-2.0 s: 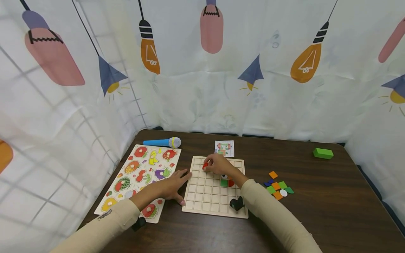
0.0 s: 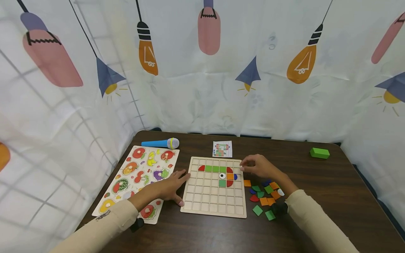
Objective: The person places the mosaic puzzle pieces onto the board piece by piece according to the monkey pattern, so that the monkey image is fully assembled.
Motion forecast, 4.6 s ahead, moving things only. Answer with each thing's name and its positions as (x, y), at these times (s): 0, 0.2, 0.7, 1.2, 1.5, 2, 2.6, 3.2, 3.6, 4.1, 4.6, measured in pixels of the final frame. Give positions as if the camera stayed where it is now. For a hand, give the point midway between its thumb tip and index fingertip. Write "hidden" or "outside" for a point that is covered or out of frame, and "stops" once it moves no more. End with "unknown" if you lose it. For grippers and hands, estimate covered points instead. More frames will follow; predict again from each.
orange square tile: (270, 175) (270, 175) (270, 175) (270, 174) (270, 173) (260, 168) (237, 169) (213, 172) (204, 173) (201, 174) (200, 175)
right hand: (236, 169) (247, 172) (263, 174) (264, 175) (265, 175) (253, 168) (229, 171) (206, 174) (197, 176) stops

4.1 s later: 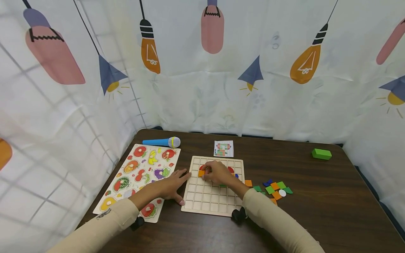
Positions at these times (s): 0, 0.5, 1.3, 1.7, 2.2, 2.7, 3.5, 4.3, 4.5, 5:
blue semicircle tile: (270, 181) (270, 181) (270, 181) (270, 181) (270, 181) (270, 181) (268, 181) (266, 181) (266, 181) (257, 174)
right hand: (195, 176) (196, 176) (214, 171) (239, 172) (262, 180) (263, 181) (263, 181) (260, 183) (259, 185) (248, 177)

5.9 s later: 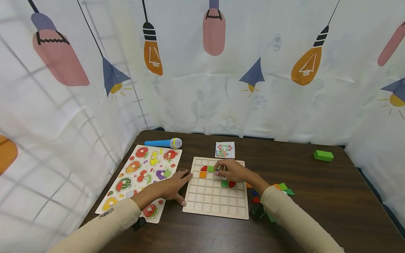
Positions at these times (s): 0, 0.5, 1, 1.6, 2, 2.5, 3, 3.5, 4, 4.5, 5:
blue semicircle tile: (216, 170) (208, 171) (201, 172) (199, 176) stops
right hand: (208, 174) (199, 174) (192, 175) (193, 180) (191, 176) (191, 176) (194, 175) (223, 169) (247, 193) (249, 203) (249, 202)

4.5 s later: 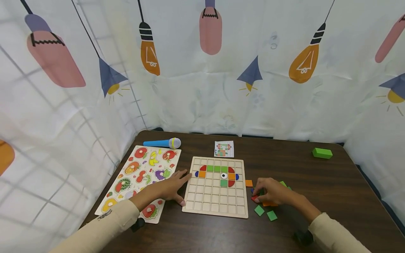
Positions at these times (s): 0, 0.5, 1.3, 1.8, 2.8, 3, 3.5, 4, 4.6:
red quarter-circle tile: (255, 199) (255, 198) (255, 196) (246, 183) (206, 180) (203, 180) stops
right hand: (249, 201) (248, 200) (248, 200) (238, 188) (199, 184) (197, 185) (196, 185) (196, 184) (201, 182)

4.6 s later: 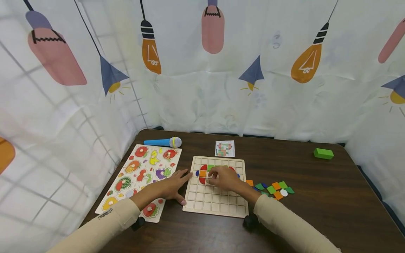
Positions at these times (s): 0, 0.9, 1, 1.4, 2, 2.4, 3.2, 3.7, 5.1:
green square tile: (260, 210) (260, 210) (260, 210) (260, 210) (259, 209) (258, 208) (254, 202) (239, 193) (211, 181)
right hand: (202, 181) (246, 185) (248, 189) (255, 209) (252, 212) (250, 212) (244, 207) (230, 197) (204, 183)

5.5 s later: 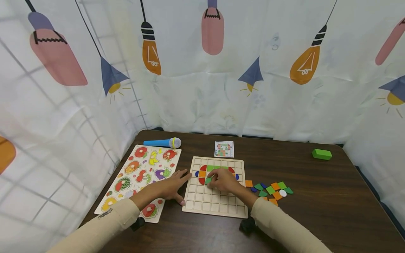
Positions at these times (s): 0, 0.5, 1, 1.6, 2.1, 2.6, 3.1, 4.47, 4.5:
right hand: (201, 184) (201, 184) (202, 184) (215, 181) (261, 190) (277, 197) (277, 198) (272, 196) (270, 195)

